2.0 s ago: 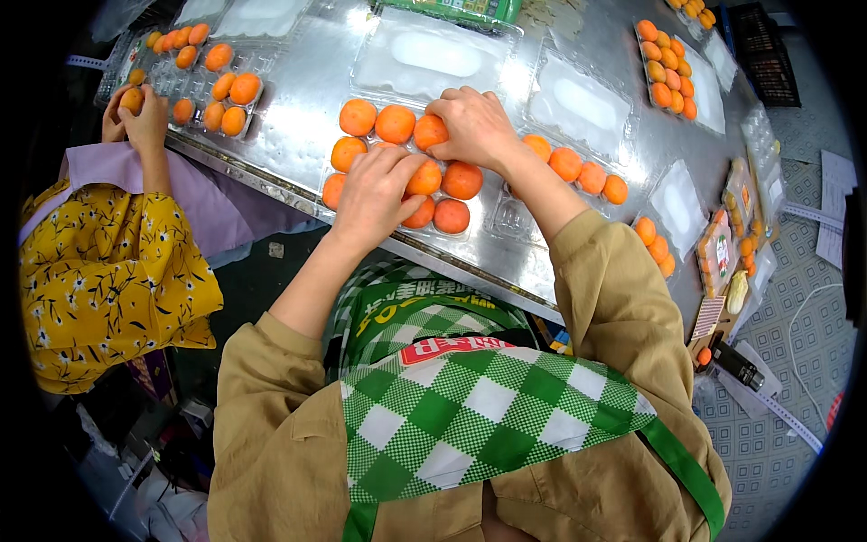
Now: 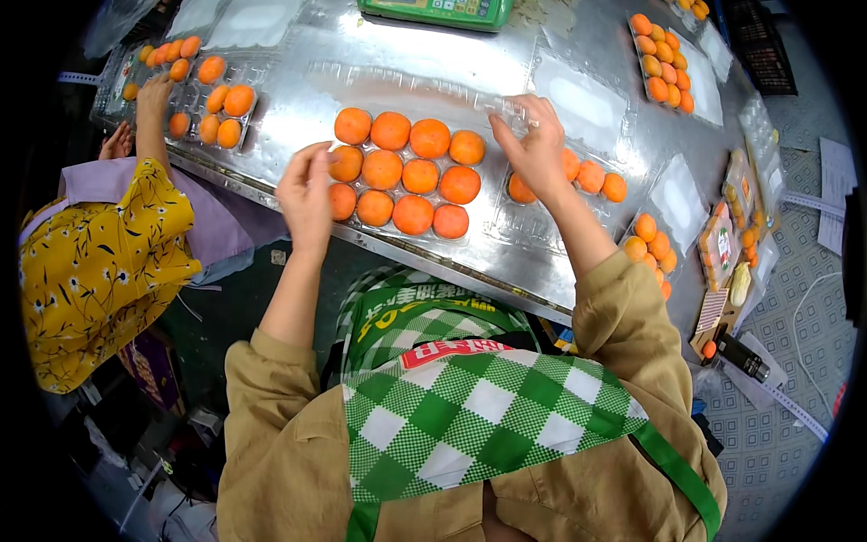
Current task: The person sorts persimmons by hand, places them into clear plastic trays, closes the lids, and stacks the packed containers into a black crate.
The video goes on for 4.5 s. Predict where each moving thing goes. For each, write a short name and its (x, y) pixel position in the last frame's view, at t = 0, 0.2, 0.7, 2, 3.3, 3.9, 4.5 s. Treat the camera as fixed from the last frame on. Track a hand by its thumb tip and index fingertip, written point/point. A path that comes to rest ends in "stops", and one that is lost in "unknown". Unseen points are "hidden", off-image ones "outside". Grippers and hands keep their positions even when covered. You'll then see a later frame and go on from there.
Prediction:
clear plastic clamshell tray: (410, 149) (408, 156) (411, 150) (413, 141) (418, 122) (420, 107) (420, 107)
red-orange persimmon: (459, 184) (459, 184) (459, 184) (485, 176) (463, 169) stops
orange persimmon: (354, 126) (354, 126) (354, 126) (354, 126) (354, 126) (354, 126) (366, 114)
left hand: (336, 159)/(325, 136) (343, 124)/(311, 83) (346, 90)/(345, 78) (340, 90)/(345, 73) (357, 55)/(347, 47) (350, 66)/(339, 48) (361, 121)/(372, 89)
right hand: (496, 123)/(503, 111) (496, 146)/(497, 127) (473, 199)/(483, 166) (502, 180)/(488, 155) (458, 186)/(473, 150) (475, 150)/(481, 118) (476, 146)/(481, 120)

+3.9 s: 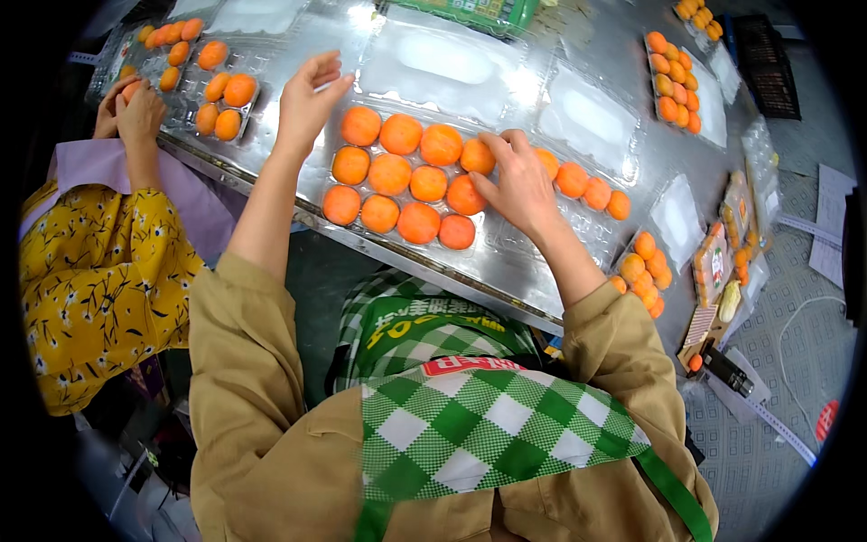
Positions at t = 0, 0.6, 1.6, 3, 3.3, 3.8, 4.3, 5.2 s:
orange persimmon: (360, 126) (368, 129) (342, 132) (366, 130) (367, 127) stops
orange persimmon: (400, 134) (400, 134) (400, 134) (400, 134) (405, 137) (406, 135) (454, 176) (421, 144)
left hand: (353, 79)/(341, 56) (364, 139)/(376, 106) (309, 121)/(355, 103) (376, 144)/(365, 108) (372, 139)/(366, 106) (350, 178)/(341, 140) (355, 189)/(352, 153) (354, 184)/(361, 147)
right hand: (479, 175)/(487, 142) (480, 170)/(487, 143) (487, 168)/(502, 146) (431, 155)/(441, 123) (402, 153)/(416, 127) (400, 147)/(414, 124) (482, 147)/(408, 148) (411, 174)/(435, 114)

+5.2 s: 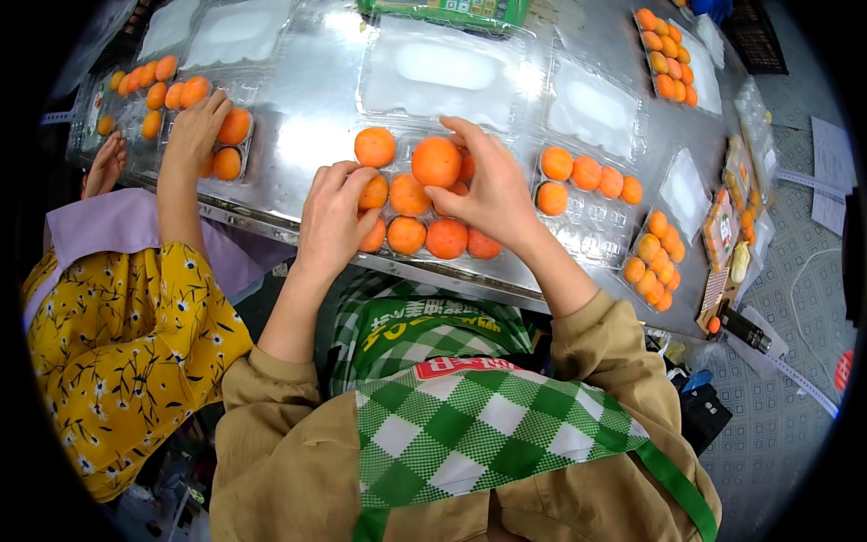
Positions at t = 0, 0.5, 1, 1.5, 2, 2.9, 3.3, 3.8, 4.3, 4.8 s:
orange persimmon: (436, 161) (419, 149) stops
yellow-orange persimmon: (371, 191) (355, 187) (351, 196) (346, 189) (369, 190) stops
orange persimmon: (409, 194) (409, 194) (409, 194) (409, 194) (406, 194) (432, 201) (440, 209) (422, 201) (414, 195) (411, 196)
left hand: (372, 209)/(374, 171) (346, 199)/(342, 163) (310, 193)/(352, 173) (306, 185)/(349, 176) (374, 212)/(365, 171) (397, 239)/(379, 176) (433, 241)/(420, 175) (388, 205)/(418, 200) (359, 257)/(353, 231) (372, 256)/(358, 217)
right hand: (432, 194)/(447, 130) (421, 167)/(425, 132) (423, 168)/(422, 130) (431, 200)/(422, 169) (419, 195)/(416, 186) (455, 187)/(423, 166) (462, 162)/(420, 193) (425, 230)/(431, 172) (420, 216)/(418, 176) (416, 213)/(419, 187)

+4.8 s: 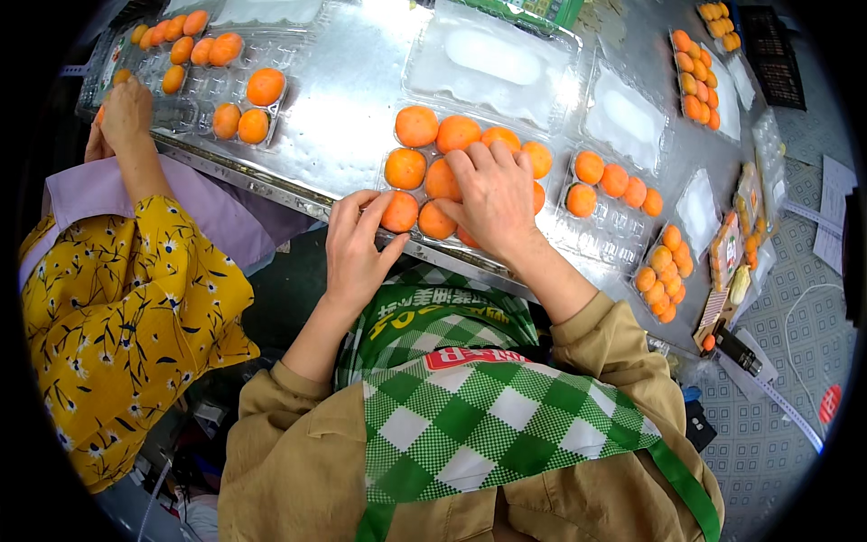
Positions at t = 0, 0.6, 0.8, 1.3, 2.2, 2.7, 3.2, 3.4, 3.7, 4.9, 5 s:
orange persimmon: (398, 211) (398, 212) (382, 209) (368, 224) (396, 211) stops
small orange persimmon: (436, 220) (436, 220) (436, 220) (434, 219) (478, 249) (478, 270) (483, 272) (449, 282) (430, 265) (439, 221) (443, 223)
red-orange persimmon: (467, 234) (467, 234) (467, 234) (467, 234) (467, 234) (467, 234) (467, 234) (467, 234) (467, 234) (534, 267) (528, 265)
left hand: (398, 237)/(391, 194) (400, 230)/(394, 191) (354, 202)/(376, 183) (338, 207)/(395, 209) (401, 239)/(405, 199) (465, 296)/(461, 242) (477, 304)/(473, 250) (446, 291)/(453, 251) (430, 279)/(429, 236) (434, 239)/(447, 209) (441, 242)/(451, 212)
right hand: (449, 198)/(457, 171) (452, 246)/(442, 210) (448, 237)/(436, 205) (447, 229)/(435, 212) (514, 259)/(464, 209) (491, 293)/(483, 209) (495, 298)/(495, 213) (503, 279)/(519, 225) (488, 263)/(498, 229) (563, 252)/(508, 247) (562, 253)/(503, 236)

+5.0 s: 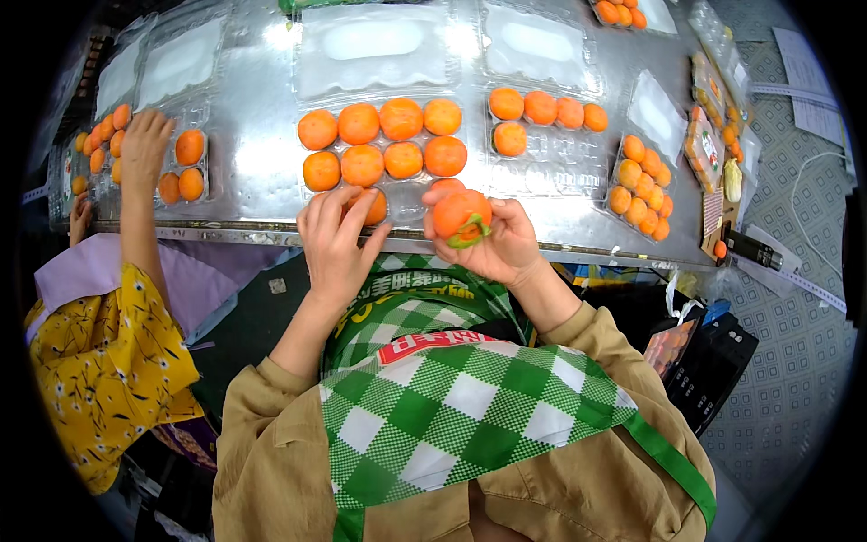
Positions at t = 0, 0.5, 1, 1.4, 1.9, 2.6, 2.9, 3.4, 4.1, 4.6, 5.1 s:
red-orange persimmon: (462, 217) (418, 224) (409, 201) stops
left hand: (377, 227)/(371, 192) (399, 232)/(416, 204) (340, 217)/(330, 185) (325, 208)/(317, 176) (342, 203)/(330, 169) (324, 188)/(313, 161) (326, 165)/(316, 139) (293, 117)/(291, 101) (352, 175)/(347, 157) (352, 194)/(347, 176) (348, 195)/(342, 177)
right hand: (494, 192)/(426, 196) (424, 258)/(424, 185) (413, 220)/(412, 175) (414, 220)/(407, 175) (419, 184)/(420, 153) (406, 168)/(403, 144) (471, 86)/(486, 61) (437, 23)/(462, 12) (407, 159)/(407, 154) (401, 155)/(403, 152) (398, 161)/(399, 157)

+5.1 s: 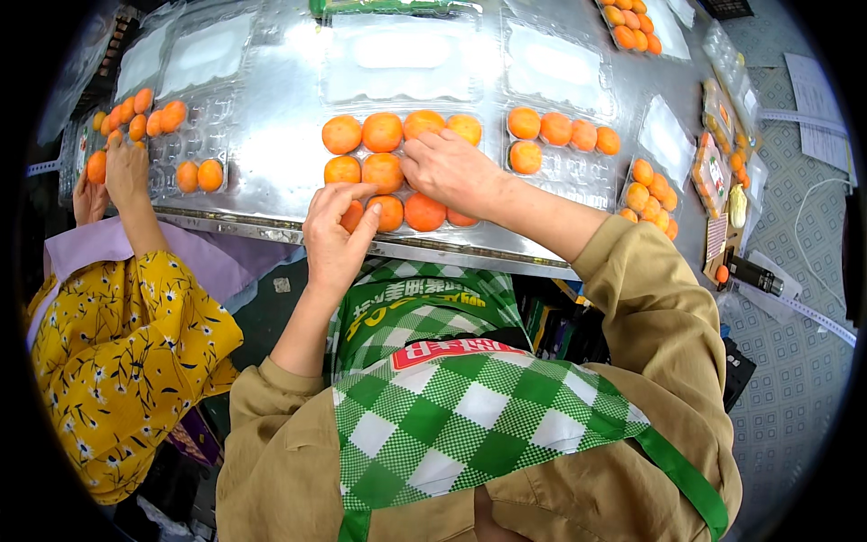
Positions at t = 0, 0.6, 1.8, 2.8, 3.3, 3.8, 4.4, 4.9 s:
small orange persimmon: (412, 183) (404, 195) (430, 213) stops
red-orange persimmon: (424, 211) (424, 211) (493, 188) (422, 170) stops
left hand: (373, 206)/(369, 188) (392, 207)/(381, 165) (427, 233)/(432, 196) (423, 240)/(424, 204) (420, 197)/(417, 159) (423, 192)/(430, 153) stops
right hand: (421, 176)/(422, 172) (424, 208)/(407, 169) (528, 173)/(476, 167) (428, 190)/(420, 153) (468, 191)/(470, 154) stops

